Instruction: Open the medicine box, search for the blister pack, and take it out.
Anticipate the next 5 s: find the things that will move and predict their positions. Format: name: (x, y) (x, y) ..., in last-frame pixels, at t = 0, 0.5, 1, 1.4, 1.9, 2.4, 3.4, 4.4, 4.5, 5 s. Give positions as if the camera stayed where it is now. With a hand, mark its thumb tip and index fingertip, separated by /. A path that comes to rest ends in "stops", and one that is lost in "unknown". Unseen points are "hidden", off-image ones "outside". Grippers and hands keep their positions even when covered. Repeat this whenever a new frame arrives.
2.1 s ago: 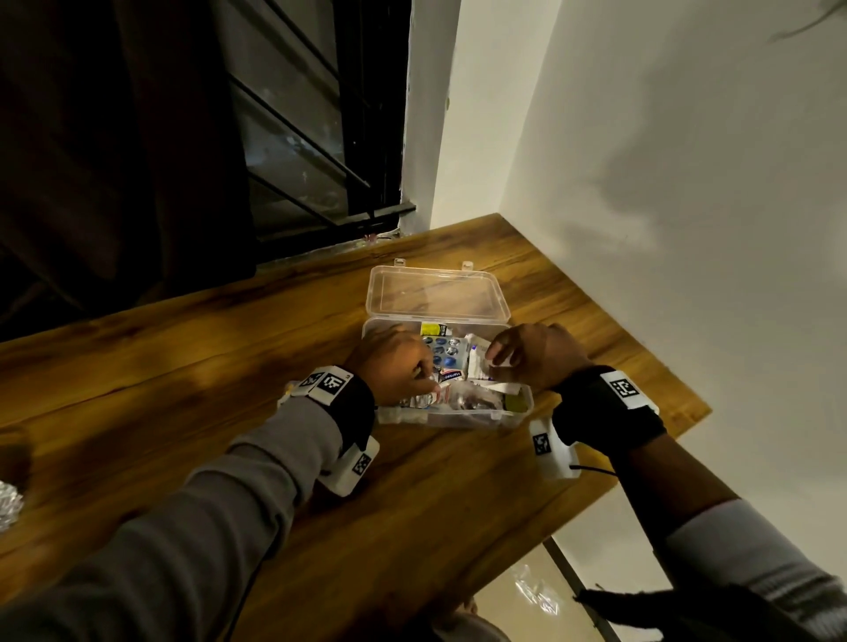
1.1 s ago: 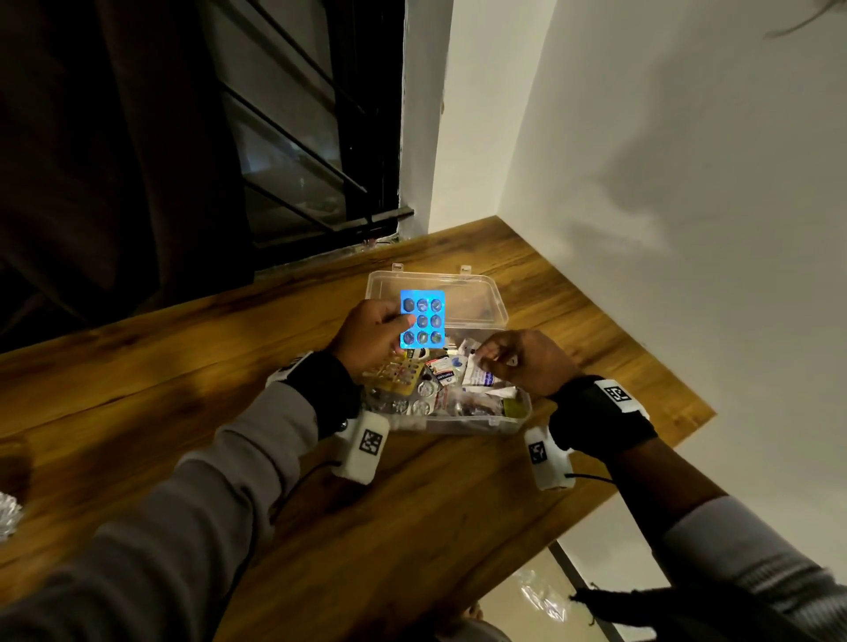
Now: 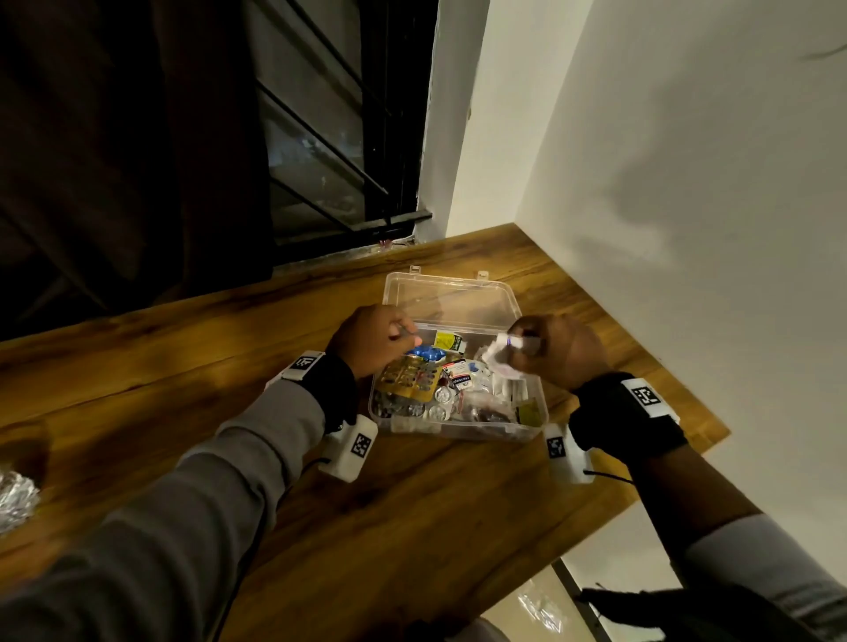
white medicine sachet: (507, 349) (455, 329) (422, 366) (430, 372) (420, 376) stops
large blue blister pack: hidden hidden hidden (477, 358) (500, 337) (486, 337) (295, 392) hidden hidden (260, 396)
left hand: (418, 338)/(414, 334) (419, 318)/(436, 323) (417, 345)/(406, 345) (443, 377)/(433, 353) (464, 328)/(464, 336) (450, 343)/(447, 317) (250, 414)/(246, 422) (353, 356)/(330, 369) (375, 351)/(368, 349) (407, 358)/(408, 339)
right hand: (498, 355)/(512, 348) (470, 312)/(461, 314) (473, 395)/(464, 359) (480, 378)/(484, 368) (510, 347)/(509, 336) (522, 339)/(500, 337) (295, 378)/(290, 354) (506, 327)/(507, 316) (514, 329)/(527, 314) (505, 320)/(512, 304)

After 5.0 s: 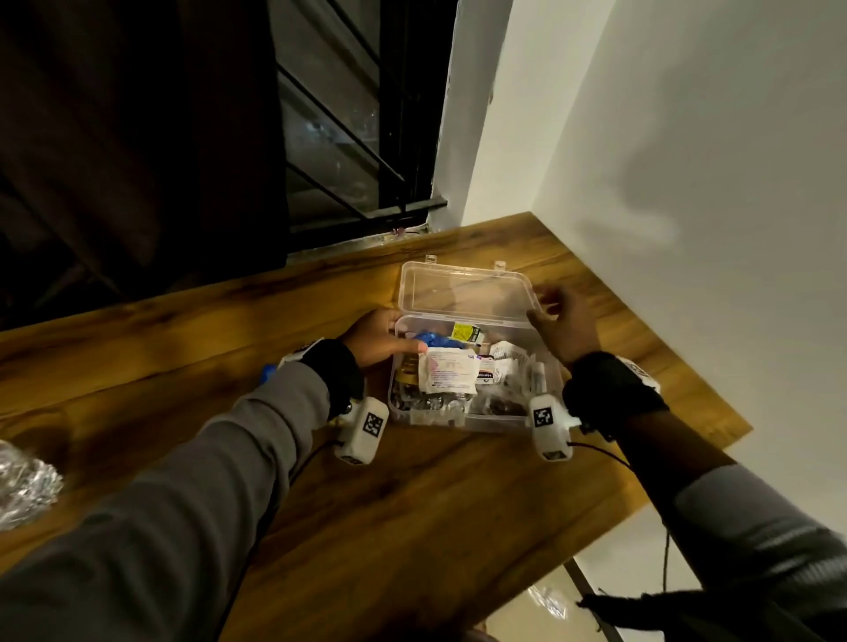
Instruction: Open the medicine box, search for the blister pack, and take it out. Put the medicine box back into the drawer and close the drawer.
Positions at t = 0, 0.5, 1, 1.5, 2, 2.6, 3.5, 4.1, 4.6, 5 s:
clear plastic medicine box: (471, 372) (470, 373) (474, 372) (477, 380) (474, 382) (479, 380) (534, 441) (638, 542) (649, 623) (644, 640)
white medicine sachet: (447, 371) (494, 367) (513, 369) stops
wooden drawer: hidden hidden hidden hidden hidden hidden (545, 582) (545, 582) (477, 572) (488, 571)
left hand: (426, 349)/(427, 330) (428, 317)/(415, 334) (416, 316)/(418, 298) (389, 334)/(409, 331) (437, 438)/(452, 368) (443, 424)/(455, 363) (460, 450)/(436, 427) outside outside/(431, 641) outside
right hand: (526, 312)/(532, 296) (499, 374)/(497, 352) (517, 335)/(514, 336) (603, 303)/(580, 302) (525, 440)/(516, 385) (527, 427)/(522, 376) (611, 443)/(618, 454) (738, 576)/(722, 550) outside outside

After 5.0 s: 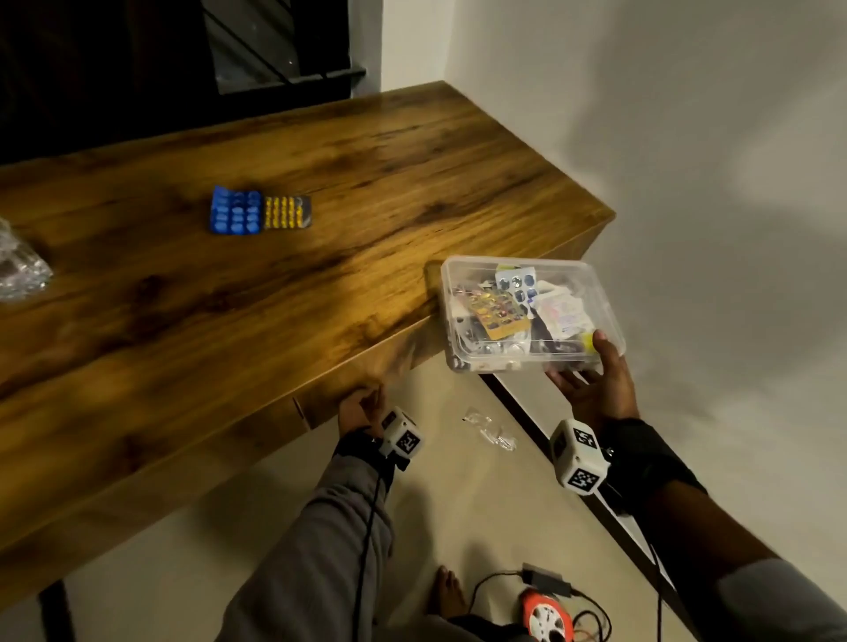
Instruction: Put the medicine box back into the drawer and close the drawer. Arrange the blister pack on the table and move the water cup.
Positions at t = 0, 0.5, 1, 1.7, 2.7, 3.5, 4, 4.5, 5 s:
clear plastic medicine box: (528, 314) (543, 346) (533, 344) (485, 346) (469, 330) hidden hidden hidden hidden
large blue blister pack: (237, 210) (237, 210) (237, 210) (237, 210) (237, 210) (237, 210) (248, 213) (231, 257) (235, 246)
silver blister pack of yellow pills: (287, 212) (287, 212) (287, 212) (287, 212) (287, 212) (287, 212) (289, 213) (268, 238) (284, 234)
wooden drawer: (430, 342) (500, 377) (529, 380) (529, 380) (518, 346) (466, 302) hidden hidden hidden
left hand: (373, 396)/(376, 390) (422, 455)/(430, 451) (469, 387)/(450, 392) (451, 402)/(449, 388) (445, 388)/(426, 345) (377, 286)/(357, 275) (243, 218)/(242, 190) (224, 254)/(225, 240) (231, 240)/(232, 232)
right hand: (588, 336)/(583, 338) (614, 349)/(603, 341) (581, 312)/(580, 324) (538, 343)/(546, 335) (514, 350)/(523, 343) (441, 299)/(444, 291) (301, 211)/(290, 201) (276, 248)/(259, 229) (294, 244)/(276, 220)

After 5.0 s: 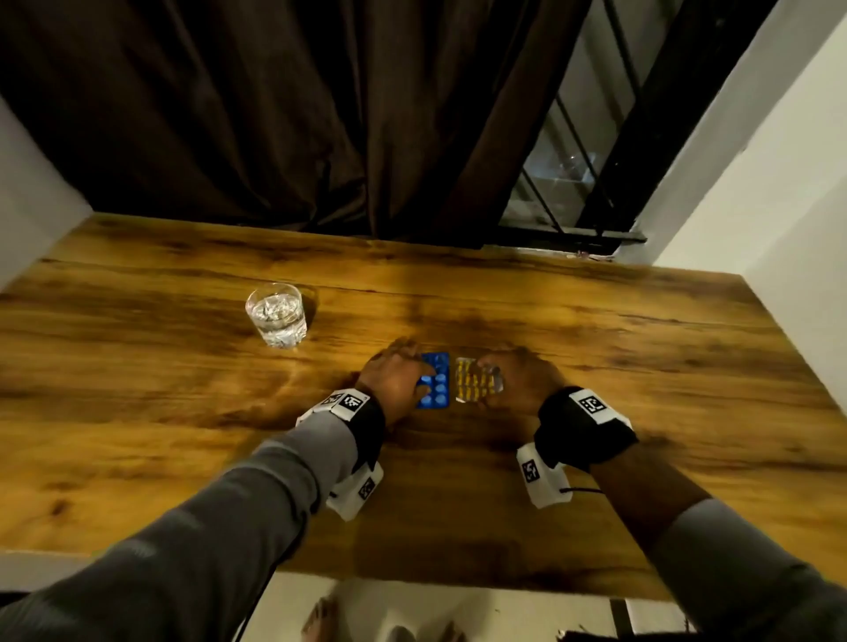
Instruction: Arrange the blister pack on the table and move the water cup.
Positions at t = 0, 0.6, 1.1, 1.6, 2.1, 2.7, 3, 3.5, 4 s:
large blue blister pack: (430, 380) (515, 371) (527, 376) stops
silver blister pack of yellow pills: (478, 380) (572, 388) (571, 381) (567, 382) (567, 382) (567, 382) (567, 382) (556, 370) (565, 368)
clear drinking glass: (278, 315) (278, 315) (278, 315) (278, 315) (280, 311) (401, 326) (458, 334) (477, 339) (479, 339)
left hand: (429, 380)/(435, 368) (505, 376)/(518, 358) (515, 375)/(517, 350) (311, 366)/(309, 365) (269, 341)/(267, 301) (387, 358)/(390, 317) (445, 363)/(449, 324) (465, 371)/(473, 319) (475, 372)/(475, 328)
right hand: (480, 404)/(477, 368) (564, 400)/(572, 372) (567, 392)/(580, 356) (346, 353)/(356, 322) (265, 338)/(298, 304) (376, 353)/(408, 323) (432, 356)/(455, 324) (516, 384)/(550, 346) (516, 391)/(545, 356)

